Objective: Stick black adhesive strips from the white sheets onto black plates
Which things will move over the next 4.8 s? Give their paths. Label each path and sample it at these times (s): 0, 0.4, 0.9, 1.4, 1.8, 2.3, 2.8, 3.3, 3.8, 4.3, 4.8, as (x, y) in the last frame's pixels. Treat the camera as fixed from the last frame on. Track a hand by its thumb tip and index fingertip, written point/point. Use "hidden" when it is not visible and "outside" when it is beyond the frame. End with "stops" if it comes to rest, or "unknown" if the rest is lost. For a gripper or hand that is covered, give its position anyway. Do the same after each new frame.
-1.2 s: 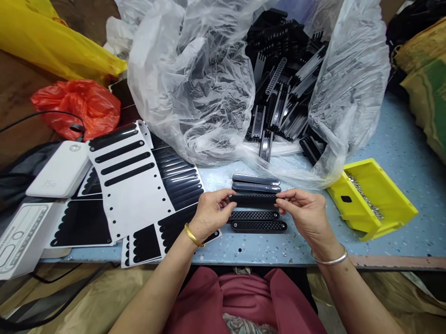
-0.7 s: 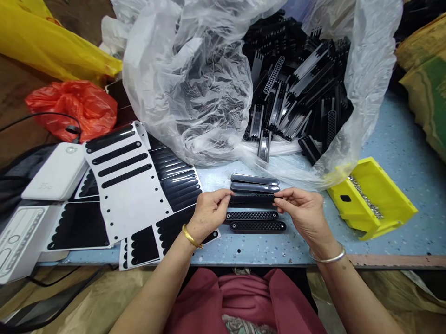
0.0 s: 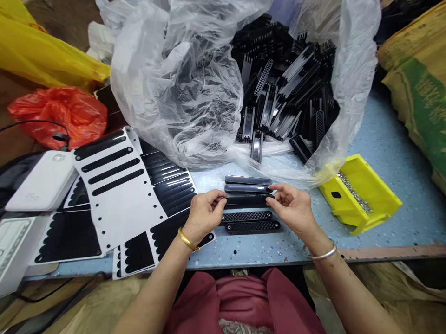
left hand: (225, 200)/(228, 199) (230, 198)/(229, 204) (230, 199)/(228, 204) (230, 199)/(228, 205) (230, 199)/(228, 205) (230, 199)/(228, 204) (230, 199)/(228, 204) (230, 199)/(227, 203) (230, 198)/(228, 203) (249, 219)/(260, 207) (243, 218)/(252, 202)
right hand: (267, 198)/(267, 190) (268, 198)/(266, 194) (268, 196)/(265, 198) (268, 198)/(268, 199) (271, 197)/(269, 199) (267, 195)/(270, 190) (266, 195)/(274, 193) (266, 195)/(272, 193) (271, 192)/(273, 199) (268, 193)/(268, 201) (269, 194)/(268, 203)

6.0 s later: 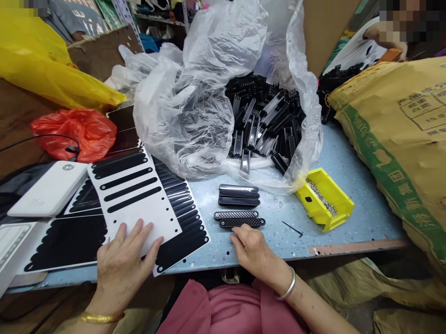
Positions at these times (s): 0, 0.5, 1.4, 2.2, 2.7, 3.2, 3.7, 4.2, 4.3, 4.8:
white backing sheet with black strips: (134, 202) (155, 225) (192, 254) (203, 250) (204, 251) (206, 252) (202, 252) (199, 251) (202, 249) (195, 237)
black adhesive strip: hidden hidden (169, 215) (169, 215) (180, 212) (181, 214) (189, 207) (230, 228) (233, 228) (245, 214)
left hand: (157, 236)/(154, 224) (171, 280)/(185, 261) (149, 229)/(150, 230) (159, 232)/(159, 239) (167, 234)/(167, 245) (172, 230)/(167, 241) (154, 230)/(154, 239) (146, 231)/(146, 241) (145, 230)/(146, 235) (205, 217)/(209, 209)
right hand: (235, 236)/(229, 235) (222, 243)/(219, 241) (220, 263)/(214, 262) (162, 237)/(162, 228) (171, 233)/(167, 230) (170, 235)/(171, 232) (196, 214)/(197, 217) (251, 220)/(248, 219) (255, 225)/(255, 221) (265, 215)/(266, 211)

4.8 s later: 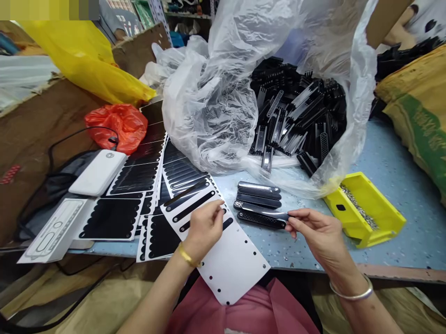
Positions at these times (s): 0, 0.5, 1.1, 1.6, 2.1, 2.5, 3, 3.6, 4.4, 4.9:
left hand: (223, 212)/(228, 204) (236, 212)/(242, 208) (237, 211)/(241, 206) (237, 212)/(242, 208) (238, 205)/(242, 207) stops
right hand: (289, 219)/(290, 215) (285, 213)/(287, 209) (278, 211)/(279, 208) stops

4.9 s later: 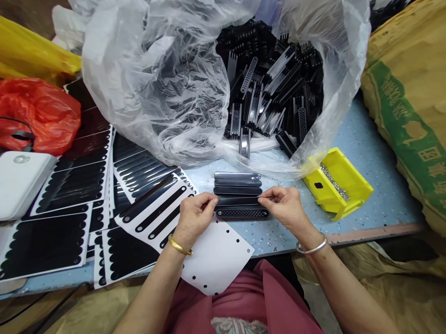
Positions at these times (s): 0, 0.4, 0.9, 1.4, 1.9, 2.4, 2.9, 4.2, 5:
white backing sheet with black strips: (183, 231) (183, 231) (183, 231) (183, 231) (183, 231) (183, 231) (186, 249) (193, 268) (199, 265)
black adhesive strip: hidden hidden hidden hidden hidden hidden (153, 211) (173, 228) (186, 229)
left hand: (217, 199)/(220, 203) (217, 199)/(219, 203) (217, 199)/(219, 203) (218, 199)/(219, 203) (229, 212)/(237, 200) (215, 220)/(223, 201) (125, 245)/(130, 239) (146, 275)/(157, 278) (138, 265)/(153, 250)
right hand: (260, 198)/(260, 199) (259, 199)/(262, 195) (259, 199)/(264, 193) (261, 197)/(266, 203) (253, 198)/(257, 206) (254, 198)/(258, 210) (238, 212)/(236, 212) (156, 276)/(147, 255) (213, 241)/(210, 235)

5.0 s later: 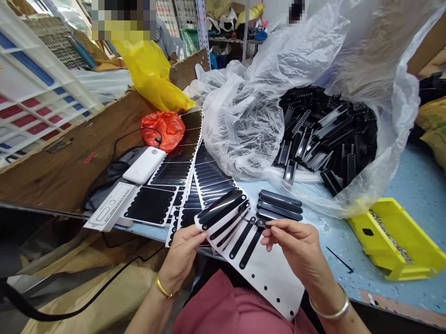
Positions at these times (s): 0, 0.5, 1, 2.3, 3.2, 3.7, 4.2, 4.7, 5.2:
white backing sheet with black strips: (249, 249) (211, 200) (218, 191) stops
black adhesive strip: (244, 219) (299, 235) (294, 234) (279, 230) (278, 230) stops
left hand: (212, 230)/(219, 226) (184, 166)/(181, 170) (223, 202)/(220, 191) (261, 225)/(263, 219) (259, 218)/(263, 219) (263, 216)/(261, 220) stops
right hand: (271, 229)/(268, 225) (329, 247)/(328, 242) (320, 244)/(321, 240) (302, 237)/(303, 234) stops

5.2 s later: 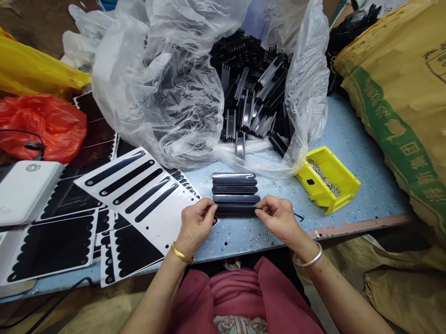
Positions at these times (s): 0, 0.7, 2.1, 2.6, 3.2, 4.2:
left hand: (218, 206)/(217, 211) (217, 206)/(217, 210) (240, 232)/(256, 212) (239, 233)/(256, 211) (215, 233)/(229, 212) (211, 221)/(202, 176)
right hand: (257, 210)/(257, 212) (256, 208)/(257, 210) (279, 199)/(280, 203) (261, 203)/(260, 215) (254, 204)/(252, 210) (263, 222)/(263, 188)

